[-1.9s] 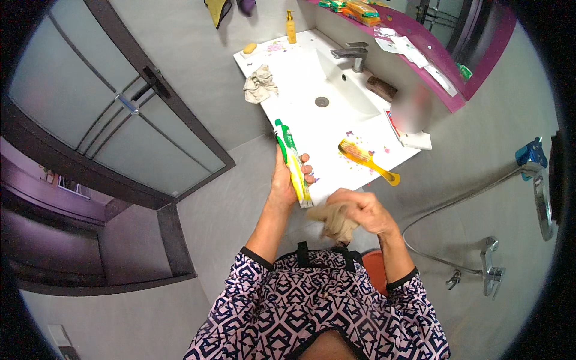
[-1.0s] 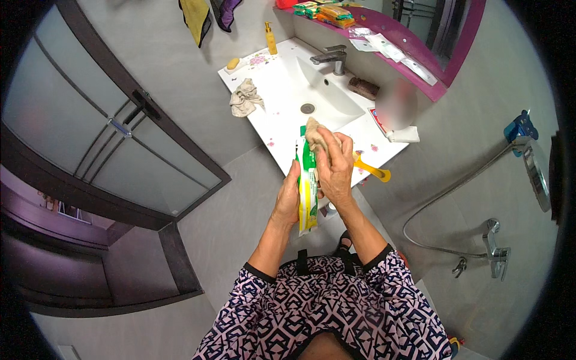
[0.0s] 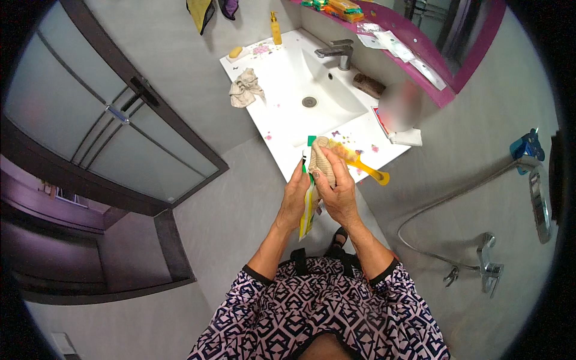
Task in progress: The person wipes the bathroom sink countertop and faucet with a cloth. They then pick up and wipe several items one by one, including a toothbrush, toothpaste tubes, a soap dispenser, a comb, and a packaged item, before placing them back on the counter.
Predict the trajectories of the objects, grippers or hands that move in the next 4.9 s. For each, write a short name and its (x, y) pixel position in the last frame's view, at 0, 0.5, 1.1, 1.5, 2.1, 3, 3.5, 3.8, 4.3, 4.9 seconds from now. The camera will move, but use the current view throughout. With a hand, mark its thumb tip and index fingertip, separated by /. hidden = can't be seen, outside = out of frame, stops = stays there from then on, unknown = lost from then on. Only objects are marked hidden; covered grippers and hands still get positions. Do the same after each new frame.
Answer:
green and yellow toothpaste tube: (309, 191) (279, 183) (264, 179) (272, 190) (272, 183) (330, 214) (320, 192) (319, 173) (327, 151) (327, 127)
beige wiping cloth: (321, 162) (306, 191) (290, 208) (301, 151) (317, 210) (328, 167) (360, 199) (334, 178) (360, 199) (382, 197)
left hand: (307, 173)/(307, 155) (272, 161)/(301, 156) (255, 159)/(287, 151) (269, 155)/(300, 144) (259, 150)/(286, 145) (303, 163)/(321, 155) (294, 151)/(316, 146) (291, 150)/(316, 145) (303, 144)/(319, 143) (311, 130)/(313, 128)
right hand: (317, 173)/(323, 148) (310, 197)/(310, 166) (300, 220)/(282, 211) (300, 158)/(307, 132) (313, 205)/(310, 203) (323, 192)/(324, 170) (356, 209)/(358, 186) (324, 189)/(328, 170) (348, 203)/(345, 194) (382, 196)/(377, 191)

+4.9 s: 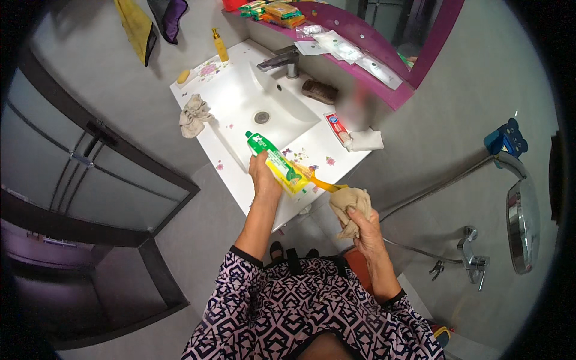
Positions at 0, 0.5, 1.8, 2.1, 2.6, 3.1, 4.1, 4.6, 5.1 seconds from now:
green and yellow toothpaste tube: (276, 163) (301, 135) (320, 146) stops
beige wiping cloth: (349, 209) (374, 217) (377, 222) (390, 234) (391, 232) (315, 170) (282, 147) (294, 166) (277, 183)
red and white toothpaste tube: (338, 130) (338, 130) (338, 130) (333, 121) (332, 113) (321, 141) (273, 188) (276, 169) (271, 161)
left hand: (267, 150)/(269, 147) (299, 133)/(299, 133) (332, 141)/(313, 125) (352, 144)/(341, 128) (332, 125)/(329, 122) (310, 164)/(320, 154) (256, 167)/(284, 158) (269, 166)/(280, 155) (258, 170)/(282, 163)
right hand: (348, 209)/(343, 202) (377, 213)/(373, 206) (386, 222)/(378, 212) (400, 236)/(394, 225) (408, 230)/(397, 219) (317, 187)/(315, 166) (278, 167)/(278, 146) (295, 178)/(295, 160) (280, 199)/(274, 177)

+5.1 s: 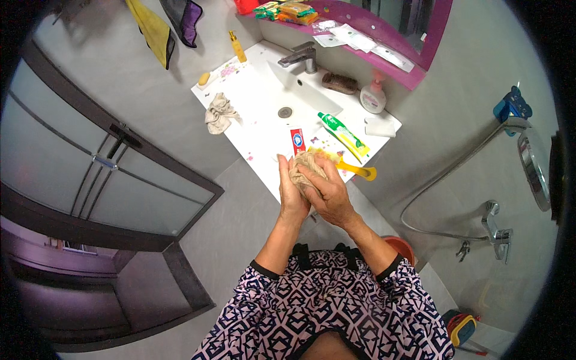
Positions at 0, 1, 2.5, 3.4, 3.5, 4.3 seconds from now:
beige wiping cloth: (306, 169) (310, 136) (305, 164) (304, 179) (304, 184) (305, 157)
red and white toothpaste tube: (299, 147) (305, 170) (292, 150) (286, 159) (286, 164) (283, 154)
left hand: (286, 158)/(309, 151) (293, 158)/(317, 155) (282, 158)/(306, 147) (277, 157)/(283, 150) (276, 157)/(283, 150) (284, 156)/(287, 142)
right hand: (309, 184)/(303, 163) (310, 154)/(309, 134) (306, 181)/(299, 163) (304, 195)/(301, 182) (306, 198)/(303, 187) (305, 176)/(303, 158)

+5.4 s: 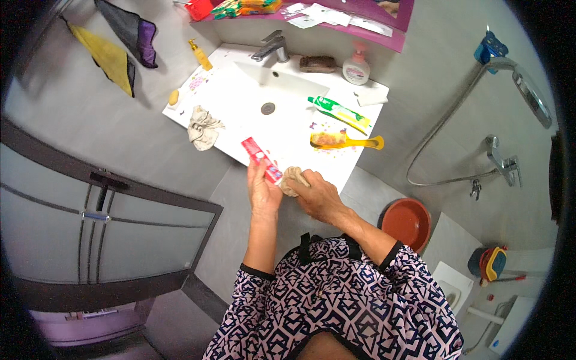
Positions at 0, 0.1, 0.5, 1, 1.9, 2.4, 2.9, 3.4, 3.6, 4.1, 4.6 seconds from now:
beige wiping cloth: (292, 181) (304, 176) (307, 180) (288, 198) (288, 198) (288, 198) (288, 198) (288, 198) (288, 198) (288, 198) (307, 186)
red and white toothpaste tube: (262, 160) (258, 160) (274, 165) (290, 134) (331, 90) stops
white tissue packet: (373, 96) (373, 96) (373, 96) (373, 96) (374, 96) (377, 101) (375, 13) (371, 9) stops
white soap dispenser with pink pump: (356, 67) (356, 67) (356, 67) (356, 67) (356, 67) (356, 67) (356, 67) (364, 68) (361, 70) (311, 133) (264, 160)
yellow hairbrush: (346, 141) (346, 141) (346, 141) (346, 141) (328, 158) (315, 159) (318, 156) (317, 158) (314, 157) (330, 132) (330, 132)
left hand: (262, 159)/(261, 150) (257, 158)/(254, 150) (269, 160)/(268, 154) (307, 143)/(309, 139) (346, 169)/(351, 159) (325, 169)/(332, 162) (331, 171)/(335, 161) (333, 174)/(331, 153) (328, 172)/(323, 148) (317, 146)/(300, 120) (251, 155)/(254, 148)
right hand: (299, 193)/(290, 180) (307, 189)/(300, 177) (311, 187)/(307, 166) (321, 157)/(320, 136) (367, 114)/(366, 98) (379, 116)/(381, 97) (382, 32)/(382, 9) (362, 71)/(374, 55) (359, 80)/(368, 61) (321, 146)/(306, 109) (308, 187)/(298, 171)

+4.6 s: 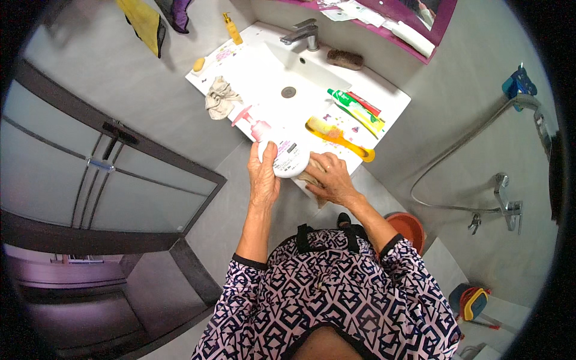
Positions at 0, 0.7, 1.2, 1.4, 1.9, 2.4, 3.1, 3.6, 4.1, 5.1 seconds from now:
beige wiping cloth: (311, 182) (298, 140) (310, 130) (298, 151) (300, 127) (320, 157) (316, 163) (311, 159) (302, 136) (314, 134)
white soap dispenser with pink pump: (280, 150) (286, 152) (294, 156) (280, 144) (279, 144) (290, 148) (285, 155) (290, 159) (300, 168) (285, 154)
left hand: (269, 143)/(272, 136) (281, 151)/(284, 140) (289, 152)/(286, 141) (282, 148)/(281, 138) (279, 143)/(280, 137) (276, 141)/(278, 133) (304, 163)/(282, 131) (290, 159)/(279, 140) (289, 156)/(296, 140) (262, 147)/(278, 131)
right hand: (312, 183)/(307, 166) (301, 142)/(300, 131) (306, 157)/(310, 130) (298, 173)/(296, 154) (298, 145)/(304, 122) (311, 168)/(321, 135) (312, 167)/(314, 151) (311, 169)/(305, 149) (305, 139)/(305, 127) (317, 137)/(308, 133)

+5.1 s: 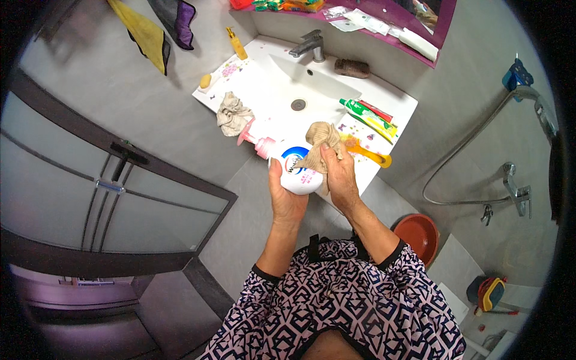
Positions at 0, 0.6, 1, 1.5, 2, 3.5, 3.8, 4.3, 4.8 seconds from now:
beige wiping cloth: (322, 144) (326, 200) (338, 161) (332, 178) (343, 177) (305, 166) (321, 191) (357, 167) (351, 165)
white soap dispenser with pink pump: (293, 166) (295, 170) (319, 184) (312, 182) (331, 201) (304, 182) (309, 177) (318, 185) (328, 187)
left hand: (269, 160)/(285, 143) (297, 167)/(282, 153) (328, 191)/(313, 163) (325, 188)/(308, 170) (334, 207)/(329, 181) (320, 173)/(298, 164) (325, 180)/(301, 168) (331, 188)/(314, 172) (333, 193)/(322, 168)
right hand: (325, 146)/(316, 143) (324, 197)/(325, 189) (335, 170)/(331, 157) (328, 188)/(329, 165) (339, 159)/(325, 147) (313, 182)/(301, 161) (328, 204)/(319, 190) (347, 169)/(341, 150) (348, 153)/(335, 139)

